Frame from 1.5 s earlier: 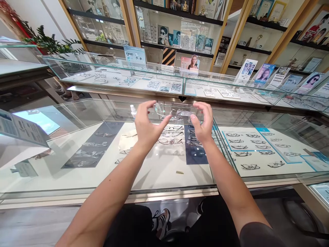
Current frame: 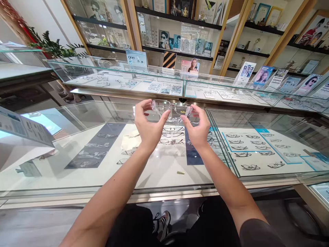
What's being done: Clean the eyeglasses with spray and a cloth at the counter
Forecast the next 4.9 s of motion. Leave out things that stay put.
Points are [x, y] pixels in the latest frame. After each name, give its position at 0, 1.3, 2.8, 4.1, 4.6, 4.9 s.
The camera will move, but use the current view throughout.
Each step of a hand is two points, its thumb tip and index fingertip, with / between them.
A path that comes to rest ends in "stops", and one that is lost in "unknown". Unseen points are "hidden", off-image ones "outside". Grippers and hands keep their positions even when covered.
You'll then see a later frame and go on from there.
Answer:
clear-framed eyeglasses: [172, 110] [181, 78] [181, 80] [184, 71] [180, 76] [180, 76]
left hand: [169, 111]/[151, 101] [178, 83]/[160, 70] [179, 85]/[162, 71] [174, 82]/[158, 65] [179, 83]/[158, 62] [181, 84]/[159, 62]
right hand: [183, 116]/[190, 105] [199, 88]/[203, 71] [197, 89]/[199, 78] [200, 82]/[204, 63] [198, 86]/[200, 73] [199, 86]/[201, 72]

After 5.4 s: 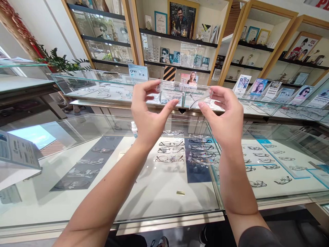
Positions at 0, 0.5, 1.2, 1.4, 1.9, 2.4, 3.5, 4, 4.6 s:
clear-framed eyeglasses: [185, 93] [185, 93] [180, 90] [181, 91] [182, 93] [182, 95] [182, 102] [183, 107] [186, 102]
left hand: [181, 104]/[160, 84] [179, 103]/[160, 85] [178, 103]/[153, 81] [178, 104]/[152, 81] [178, 105]/[155, 77] [176, 103]/[156, 77] [185, 113]/[177, 91] [188, 117]/[176, 89] [177, 103]/[173, 101]
right hand: [203, 105]/[207, 89] [202, 105]/[204, 86] [208, 95]/[205, 87] [211, 92]/[204, 89] [209, 92]/[199, 92] [209, 93]/[197, 93] [194, 108]/[193, 111] [191, 109]/[191, 112] [191, 106]/[190, 108]

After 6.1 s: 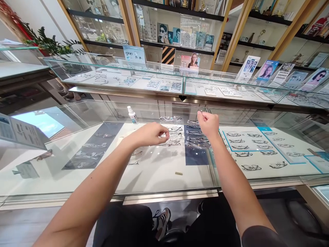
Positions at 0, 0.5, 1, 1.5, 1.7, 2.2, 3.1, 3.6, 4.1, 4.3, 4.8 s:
clear-framed eyeglasses: [204, 114] [204, 114] [202, 117] [202, 121] [202, 121] [202, 121] hidden hidden hidden hidden hidden
dark-framed eyeglasses: [171, 119] [171, 119] [172, 120] [175, 105] [177, 114] [171, 125] [174, 117] [175, 117] [174, 122] [176, 119] [175, 108]
left hand: [165, 139]/[165, 141] [168, 122]/[168, 123] [171, 119]/[171, 118] [173, 105]/[171, 108] [177, 115]/[173, 118] [174, 127]/[169, 129] [171, 122]/[168, 125] [172, 124]/[169, 126] [175, 128]/[172, 130] [174, 126]/[170, 128] [167, 120]/[164, 122]
right hand: [199, 113]/[208, 122] [196, 115]/[206, 124] [193, 116]/[204, 124] [187, 119]/[192, 126] [180, 123]/[182, 126] [173, 130]/[176, 131] [192, 117]/[192, 119] [194, 115]/[192, 115] [178, 124]/[180, 123] [181, 123]/[183, 117] [188, 123]/[187, 113]

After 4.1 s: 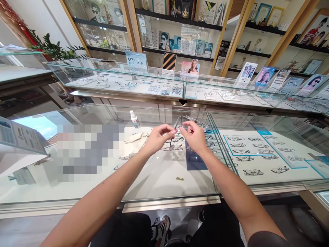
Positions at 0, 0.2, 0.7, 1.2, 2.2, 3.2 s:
dark-framed eyeglasses: [178, 127] [180, 124] [179, 113] [176, 108] [189, 119] [188, 119]
small white spray bottle: [135, 120] [135, 120] [135, 120] [135, 120] hidden [157, 127]
left hand: [178, 133]/[174, 134] [176, 131]/[173, 132] [170, 124]/[166, 127] [165, 121]/[161, 123] [148, 117]/[141, 109] [151, 112]/[159, 129]
right hand: [180, 128]/[182, 127] [183, 127]/[185, 122] [190, 127]/[189, 118] [189, 125]/[190, 130] [179, 130]/[176, 128] [178, 129]/[176, 132]

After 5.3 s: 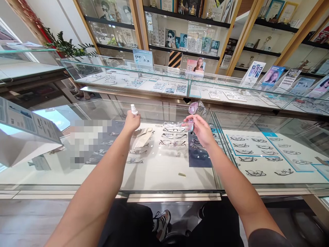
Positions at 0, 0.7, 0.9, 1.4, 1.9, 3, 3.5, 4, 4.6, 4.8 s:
dark-framed eyeglasses: [194, 114] [193, 113] [193, 114] [193, 114] [193, 113] [181, 121] [181, 123] [181, 125] [179, 127] [178, 126]
cream cleaning cloth: [142, 139] [142, 139] [142, 139] [144, 136] [151, 121] [168, 123] [175, 120] [178, 120] [178, 124] [178, 123]
right hand: [193, 117]/[188, 120] [192, 117]/[188, 121] [192, 117]/[188, 121] [192, 118]/[187, 121] [191, 118]/[187, 122] [183, 126]/[177, 131] [181, 125]/[177, 132] [179, 127]/[176, 135] [177, 131]/[174, 139] [179, 130]/[176, 138]

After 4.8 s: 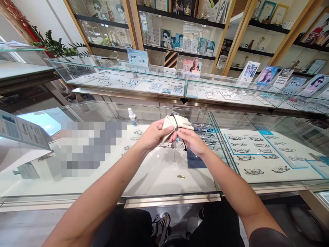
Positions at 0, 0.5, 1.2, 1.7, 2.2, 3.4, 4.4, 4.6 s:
dark-framed eyeglasses: [176, 128] [176, 128] [172, 133] [172, 133] [173, 130] [173, 130] [188, 119] [181, 123]
cream cleaning cloth: [175, 126] [176, 126] [173, 128] [172, 128] [173, 125] [172, 127] [177, 131] [178, 138]
left hand: [177, 127]/[173, 130] [179, 130]/[174, 129] [170, 119]/[171, 131] [176, 128]/[174, 127] [173, 129]/[175, 124] [176, 130]/[175, 128] [173, 123]/[178, 133] [178, 128]/[179, 141]
right hand: [177, 132]/[174, 141] [177, 131]/[174, 140] [173, 134]/[170, 145] [173, 136]/[169, 145] [176, 132]/[173, 139] [176, 132]/[172, 140] [190, 120]/[185, 124] [184, 124]/[178, 128]

